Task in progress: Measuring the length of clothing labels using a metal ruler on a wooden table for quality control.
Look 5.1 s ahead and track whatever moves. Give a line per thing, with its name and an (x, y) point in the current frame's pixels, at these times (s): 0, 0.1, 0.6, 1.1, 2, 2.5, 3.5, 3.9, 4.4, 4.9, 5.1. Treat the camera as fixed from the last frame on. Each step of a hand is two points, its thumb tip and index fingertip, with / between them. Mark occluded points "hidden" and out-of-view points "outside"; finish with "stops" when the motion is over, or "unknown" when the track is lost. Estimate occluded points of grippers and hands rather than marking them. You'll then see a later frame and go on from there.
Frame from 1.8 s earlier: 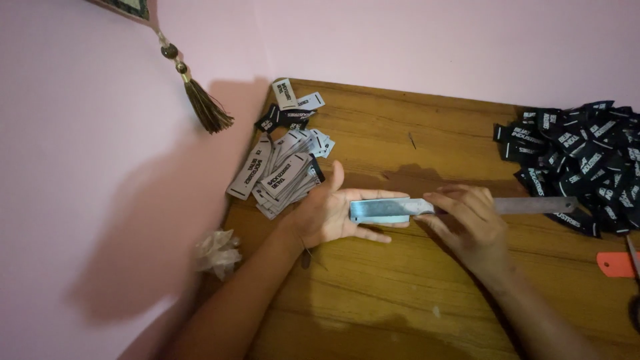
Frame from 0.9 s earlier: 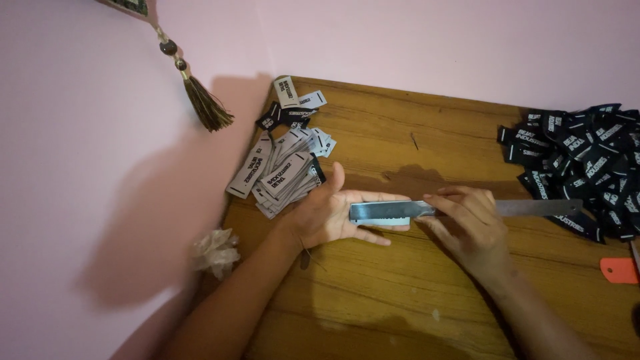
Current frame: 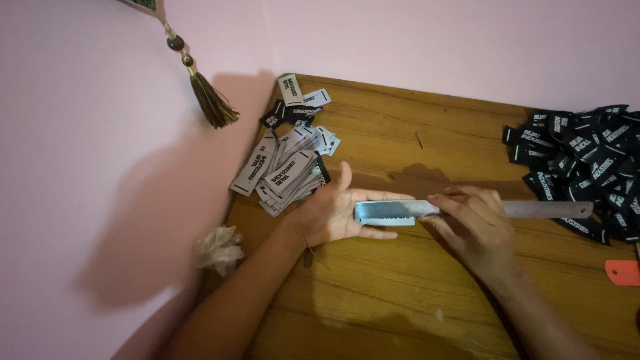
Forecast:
steel ruler: (474, 209) (474, 208) (472, 209) (468, 209) (472, 208) (471, 209) (471, 209) (469, 210) (472, 206) (462, 221) (458, 224)
light grey clothing label: (385, 215) (385, 214) (386, 214) (384, 203) (386, 201) (384, 201) (382, 201) (381, 199) (367, 173) stops
left hand: (342, 155)/(410, 203) (341, 154)/(409, 202) (337, 152)/(409, 200) (330, 147)/(404, 193) (369, 169)/(397, 194) (366, 166)/(397, 192) (368, 167)/(396, 193) (373, 171)/(398, 186) (369, 184)/(372, 150) (374, 186)/(374, 147) (373, 187)/(373, 147)
right hand: (427, 216)/(428, 196) (427, 216)/(428, 198) (424, 214)/(426, 207) (423, 218)/(425, 213) (424, 214)/(425, 212) (421, 214)/(422, 212) (422, 215)/(420, 214) (426, 215)/(427, 219) (438, 200)/(422, 186) (424, 203)/(413, 192) (425, 211)/(412, 197)

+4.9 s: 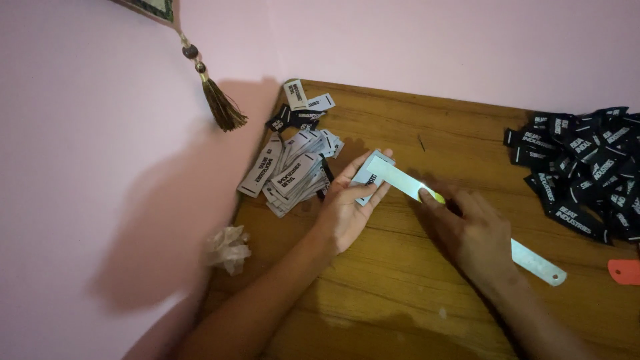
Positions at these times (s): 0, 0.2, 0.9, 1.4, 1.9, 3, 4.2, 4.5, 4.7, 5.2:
steel ruler: (464, 221) (460, 224) (456, 225) (455, 232) (451, 231) (451, 231) (478, 268) outside outside outside
light grey clothing label: (371, 178) (371, 178) (362, 179) (377, 197) (394, 209) (622, 156) stops
black clothing label: (326, 172) (326, 172) (326, 172) (326, 172) (326, 172) hidden (365, 201) (370, 214) stops
left hand: (377, 187)/(377, 149) (377, 188)/(377, 150) (366, 180)/(367, 156) (384, 189)/(375, 154) (401, 210)/(399, 148) (340, 174)/(331, 143) (371, 205)/(363, 176) (373, 200)/(376, 200) (377, 200)/(382, 194) (375, 193)/(382, 177)
right hand: (427, 204)/(415, 193) (428, 212)/(415, 198) (423, 209)/(417, 195) (417, 224)/(413, 205) (417, 226)/(409, 226) (443, 193)/(453, 176) (428, 260)/(435, 232) outside/(462, 359) outside outside

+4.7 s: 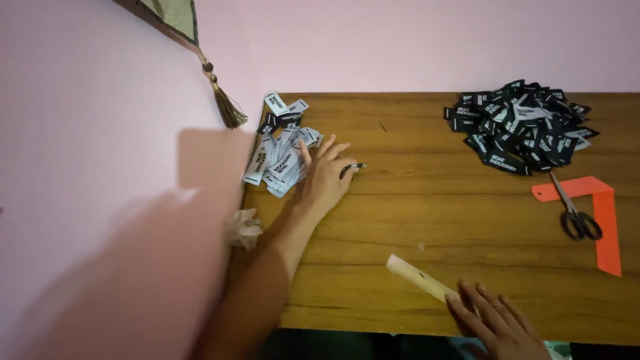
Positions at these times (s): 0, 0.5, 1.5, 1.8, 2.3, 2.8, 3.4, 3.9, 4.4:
steel ruler: (466, 304) (505, 343) (477, 256) (467, 225) (419, 140) (405, 155) (414, 145) stops
black clothing label: (352, 169) (350, 165) (346, 150) (338, 147) (338, 146) (341, 145) (342, 146) (344, 150) (344, 152)
left hand: (356, 169)/(358, 165) (352, 161)/(355, 148) (353, 168)/(349, 132) (339, 156)/(343, 134) (337, 147)/(334, 137) (338, 153)/(344, 142) (344, 149)/(348, 142) (346, 147)/(347, 141) (346, 148)/(351, 146)
right hand: (473, 336)/(452, 295) (516, 351)/(525, 341) unknown

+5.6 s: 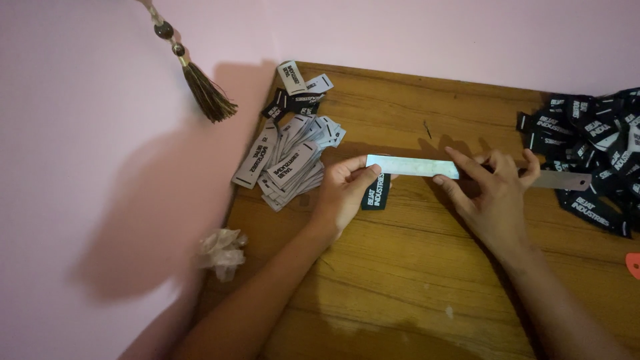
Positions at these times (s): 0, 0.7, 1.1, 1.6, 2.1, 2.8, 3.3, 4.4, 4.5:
left hand: (380, 167)/(389, 161) (380, 167)/(389, 160) (379, 167)/(385, 162) (380, 170)/(381, 155) (377, 177)/(370, 167) (366, 152)/(400, 155) (366, 150)/(399, 158) (366, 151)/(398, 167) (364, 150)/(400, 166)

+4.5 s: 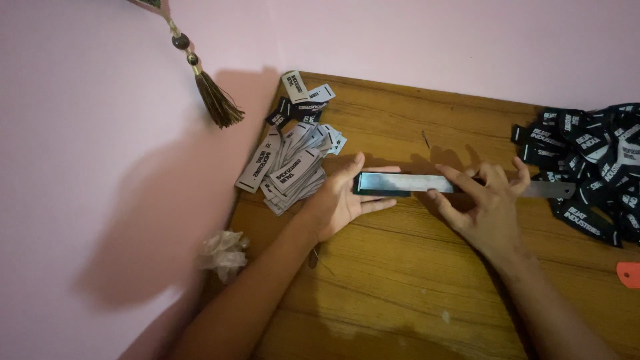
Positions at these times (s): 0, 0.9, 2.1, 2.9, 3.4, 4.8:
left hand: (364, 155)/(398, 171) (364, 153)/(396, 157) (359, 152)/(369, 154) (362, 154)/(391, 154) (357, 148)/(401, 165) (356, 151)/(397, 166)

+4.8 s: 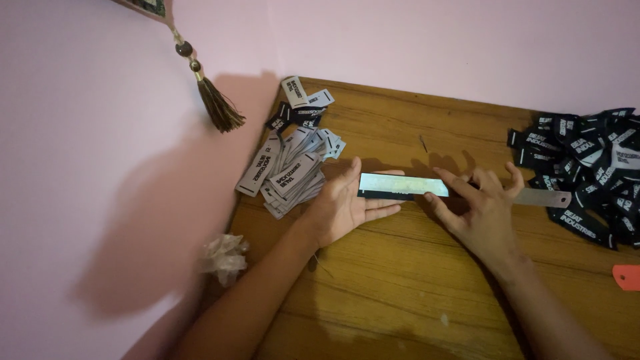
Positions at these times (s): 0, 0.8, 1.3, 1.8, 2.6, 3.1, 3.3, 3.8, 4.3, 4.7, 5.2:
black clothing label: (386, 189) (385, 189) (385, 187) (387, 187) (387, 187) (365, 173) (350, 153) (356, 163) (367, 177) (365, 178) (364, 184)
left hand: (354, 155)/(395, 170) (357, 153)/(401, 170) (357, 153)/(402, 171) (356, 152)/(404, 171) (357, 151)/(406, 170) (359, 156)/(371, 158) (354, 164)/(353, 154) (359, 161)/(355, 156) (374, 170)/(369, 155) (372, 167)/(371, 157) (372, 169)/(371, 163)
right hand: (430, 196)/(437, 171) (430, 198)/(436, 171) (430, 197)/(435, 173) (430, 197)/(435, 172) (431, 196)/(436, 171) (444, 187)/(449, 157) (441, 194)/(444, 162) (442, 190)/(439, 167) (442, 192)/(439, 172) stops

